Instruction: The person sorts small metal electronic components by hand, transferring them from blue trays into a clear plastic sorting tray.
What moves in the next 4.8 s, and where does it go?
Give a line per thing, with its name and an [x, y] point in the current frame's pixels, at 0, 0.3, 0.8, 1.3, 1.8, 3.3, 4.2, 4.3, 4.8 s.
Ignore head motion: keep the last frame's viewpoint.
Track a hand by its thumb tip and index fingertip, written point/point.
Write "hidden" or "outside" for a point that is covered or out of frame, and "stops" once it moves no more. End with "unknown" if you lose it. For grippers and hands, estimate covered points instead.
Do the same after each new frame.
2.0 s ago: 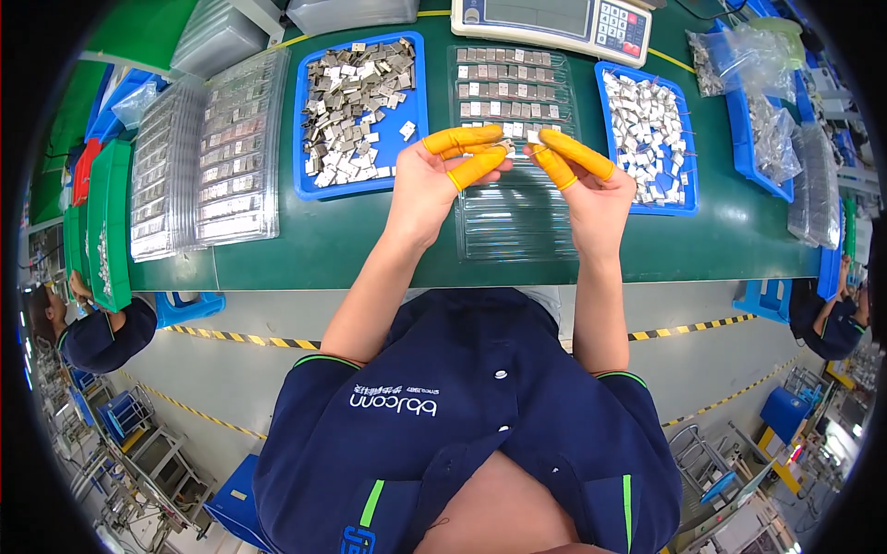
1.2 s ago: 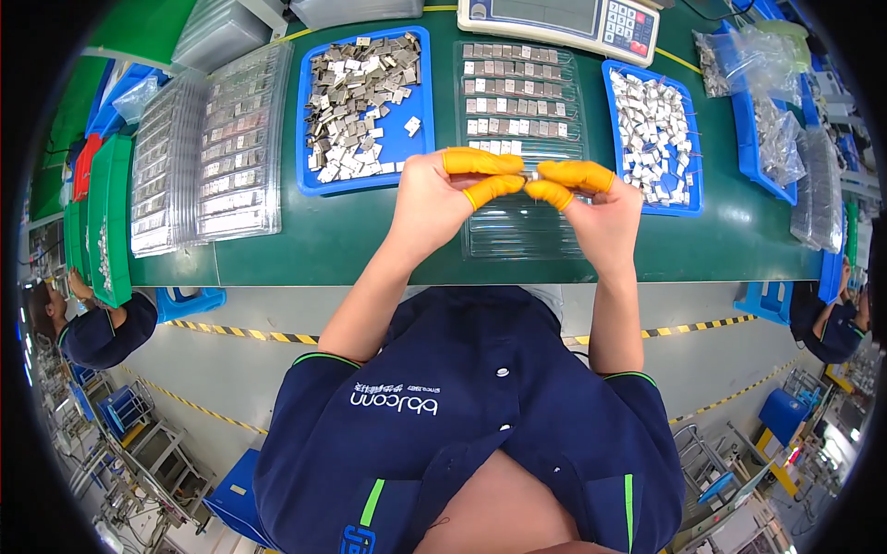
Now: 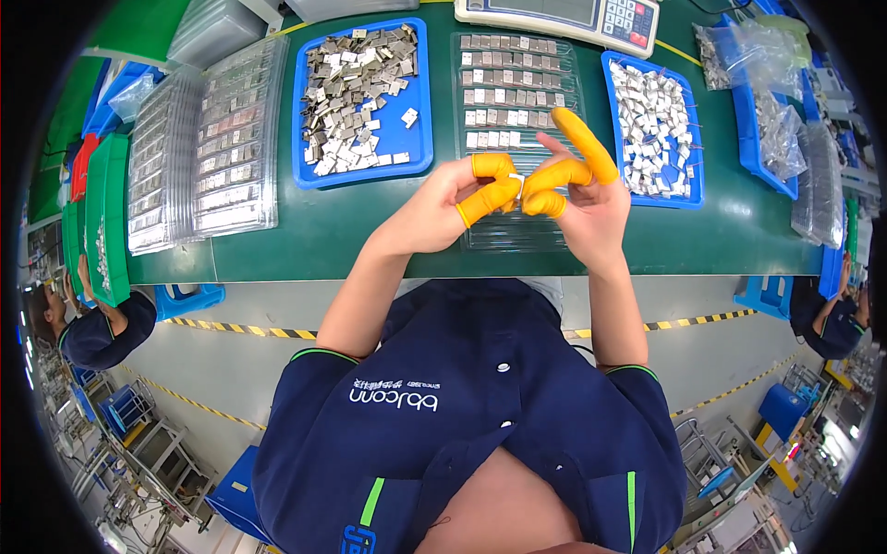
silver metal shell: [518, 190] [498, 154] [535, 140] [526, 138] stops
silver metal shell: hidden hidden hidden hidden hidden [497, 182] [519, 156] [518, 154] [530, 194]
white connector insert: hidden hidden hidden hidden hidden [585, 139] [535, 161] [531, 157] [535, 197]
left hand: [511, 187]/[516, 186] [500, 160]/[503, 158] [402, 115]/[429, 144] [407, 126]/[398, 111] [408, 129]/[401, 114] [499, 192]/[484, 173] [508, 159]/[506, 135] [506, 157]/[504, 133] [518, 192]/[524, 175]
right hand: [524, 200]/[551, 122] [555, 162]/[571, 133] [560, 157]/[556, 143] [640, 143]/[648, 125] [667, 154]/[670, 140] [585, 151]/[587, 136] [551, 173]/[551, 152] [545, 173]/[548, 148] [533, 201]/[532, 178]

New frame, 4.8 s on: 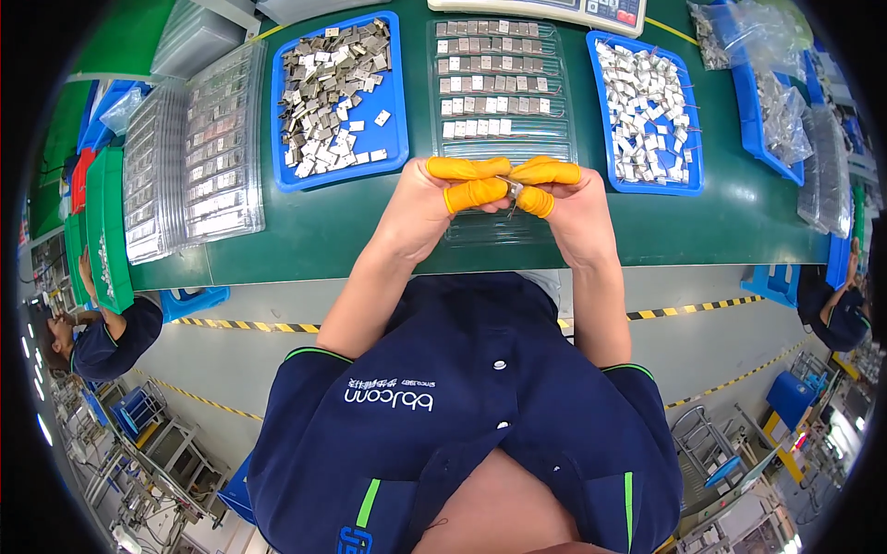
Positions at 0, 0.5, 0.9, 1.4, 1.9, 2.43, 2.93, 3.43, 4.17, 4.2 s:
silver metal shell: [509, 187] [500, 176] [492, 154] [522, 120] [518, 127] stops
silver metal shell: [383, 118] [383, 118] [383, 118] [383, 118] [383, 118] [388, 121] [431, 118] [489, 117] [489, 126] [487, 124]
white connector insert: hidden hidden hidden hidden hidden hidden [672, 111] [554, 121] [525, 115] [514, 120]
left hand: [495, 186]/[503, 167] [492, 164]/[499, 155] [488, 165]/[499, 168] [437, 132]/[461, 144] [372, 129]/[360, 109] [387, 130]/[380, 119] [411, 129]/[413, 105] [474, 127]/[473, 98] [484, 142]/[479, 116] [482, 142]/[477, 115]
right hand: [513, 194]/[512, 170] [520, 170]/[521, 147] [534, 148]/[536, 113] [551, 135]/[544, 122] [605, 121]/[611, 102] [645, 136]/[652, 125] [671, 132]/[679, 117] [560, 130]/[558, 112] [528, 134]/[531, 115] [531, 132]/[535, 112]

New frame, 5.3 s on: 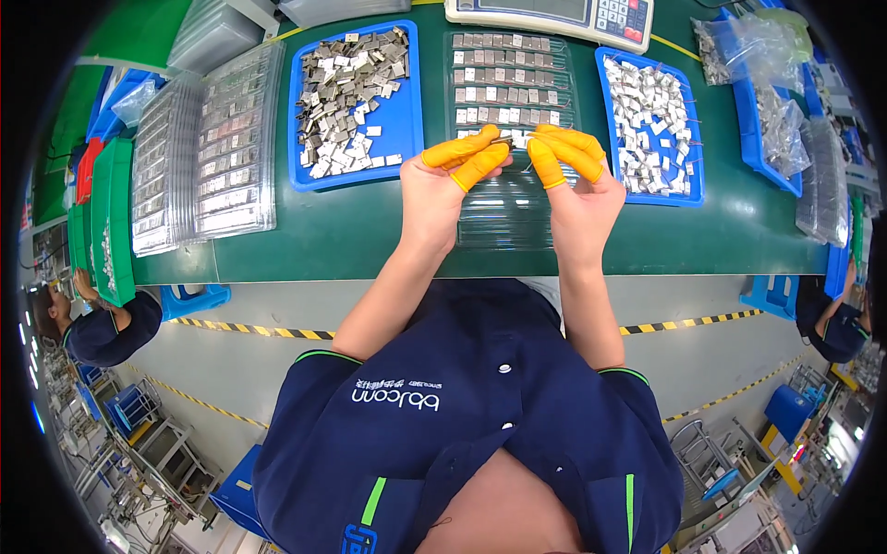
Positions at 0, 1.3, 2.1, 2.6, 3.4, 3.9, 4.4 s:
silver metal shell: [503, 141] [524, 165] [548, 142] [538, 139] stops
silver metal shell: hidden hidden hidden hidden hidden [486, 131] [524, 167]
white connector insert: hidden hidden hidden hidden [670, 138] [543, 132] [529, 139]
left hand: [495, 154]/[492, 132] [520, 172]/[527, 178] [464, 164]/[476, 170] [353, 112]/[346, 96] [355, 110]/[350, 93] [464, 136]/[478, 123] [518, 176]/[520, 147]
right hand: [533, 158]/[538, 139] [560, 174]/[554, 147] [573, 152]/[568, 139] [643, 140]/[652, 120] [669, 148]/[676, 140] [544, 147]/[554, 117] [535, 156]/[544, 138]

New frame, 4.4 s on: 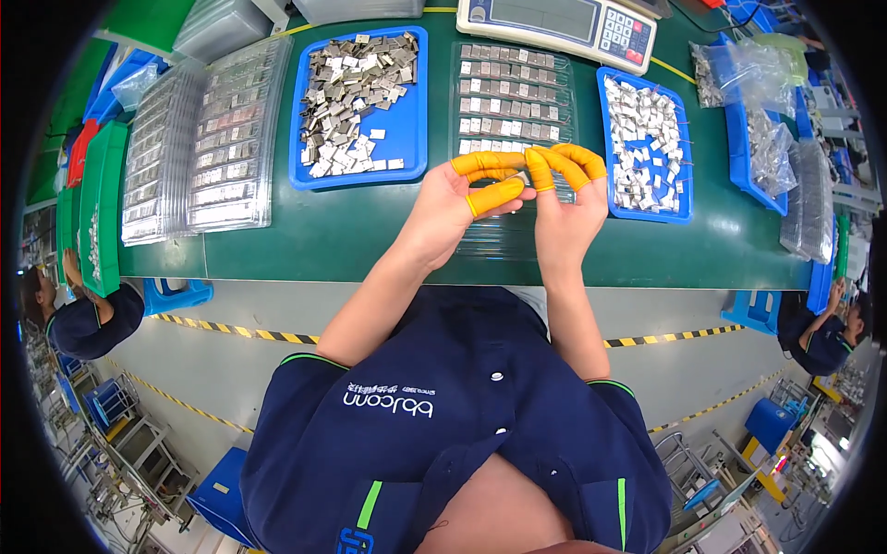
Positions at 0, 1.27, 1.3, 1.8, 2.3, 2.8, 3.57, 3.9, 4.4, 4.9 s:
silver metal shell: [524, 179] [496, 165] [498, 168] [518, 172] [506, 188] [509, 170] [548, 156] [541, 153] stops
white connector insert: [529, 152] [501, 173] [501, 178] hidden hidden hidden hidden hidden hidden hidden
left hand: [518, 188]/[520, 160] [481, 161]/[480, 145] [483, 162]/[481, 143] [499, 171]/[499, 148] [497, 195]/[501, 190] [503, 180]/[505, 170] [472, 161]/[478, 146] [313, 155]/[309, 131] [318, 170]/[298, 145] [316, 170]/[299, 146]
right hand: [534, 169]/[544, 152] [498, 183]/[505, 154] [496, 185]/[503, 152] [512, 190]/[520, 164] [524, 193]/[526, 160] [521, 187]/[527, 172] [573, 170]/[572, 160] [555, 143]/[550, 128] [364, 143]/[351, 126] [379, 148]/[361, 136]

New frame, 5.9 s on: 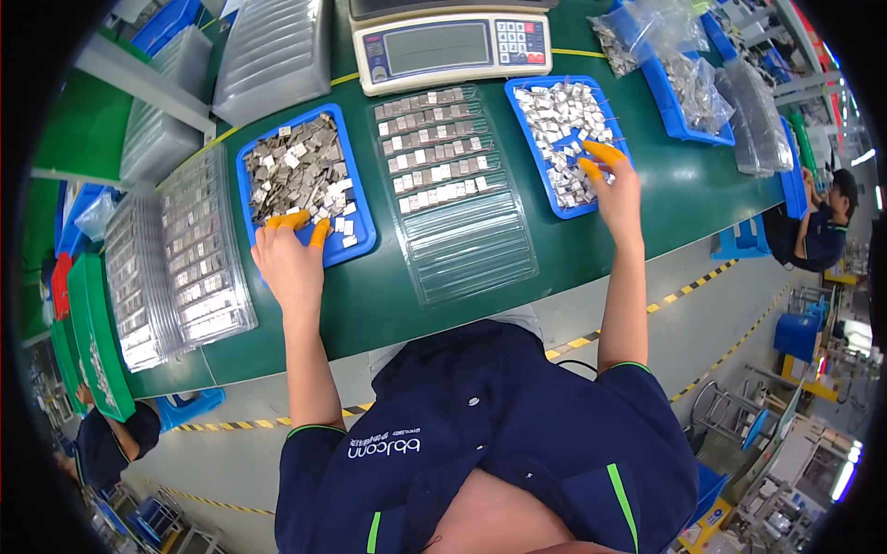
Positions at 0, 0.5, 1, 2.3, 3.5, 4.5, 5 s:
silver metal shell: hidden hidden [380, 188] [460, 245] [484, 220] [503, 283] [478, 217]
white connector insert: hidden [569, 144] [561, 152] [471, 245] hidden hidden hidden
left hand: [320, 223]/[300, 219] [311, 228]/[296, 228] [369, 201]/[369, 178] [448, 249]/[446, 226] [481, 239]/[477, 224] [494, 287]/[499, 274] [477, 211]/[479, 206]
right hand: [585, 164]/[588, 144] [573, 151]/[580, 143] [566, 162]/[565, 144] [475, 247]/[475, 221] [501, 234]/[502, 212] [511, 299]/[498, 290] [531, 212]/[537, 182]

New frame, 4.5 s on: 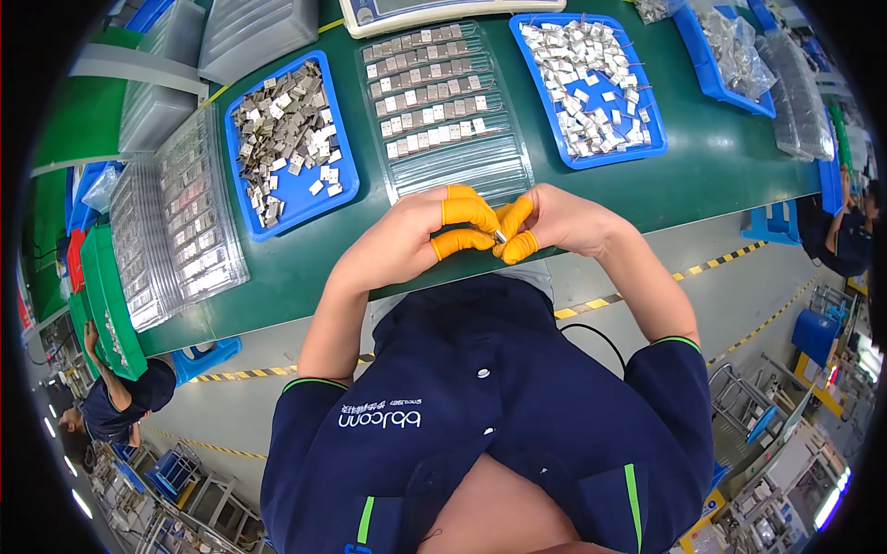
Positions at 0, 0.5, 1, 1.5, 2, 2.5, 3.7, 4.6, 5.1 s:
silver metal shell: [499, 237] [475, 162] [492, 124] [486, 124] stops
silver metal shell: hidden hidden hidden hidden hidden hidden [379, 155] [408, 175] [430, 215]
white connector insert: hidden hidden hidden hidden hidden hidden [463, 125] [415, 172] [438, 215]
left hand: [482, 241]/[489, 226] [467, 155]/[472, 150] [417, 163]/[409, 142] [383, 228]/[375, 214] [385, 230]/[377, 216] [319, 172]/[302, 161] [370, 175]/[368, 151] [394, 186]/[389, 165] [413, 219]/[420, 196]
right hand: [503, 255]/[491, 244] [526, 157]/[534, 123] [520, 131]/[517, 119] [519, 128]/[512, 120] [538, 114]/[530, 98] [613, 115]/[614, 104] [463, 143]/[467, 117] [435, 178]/[430, 158] [436, 220]/[431, 196]

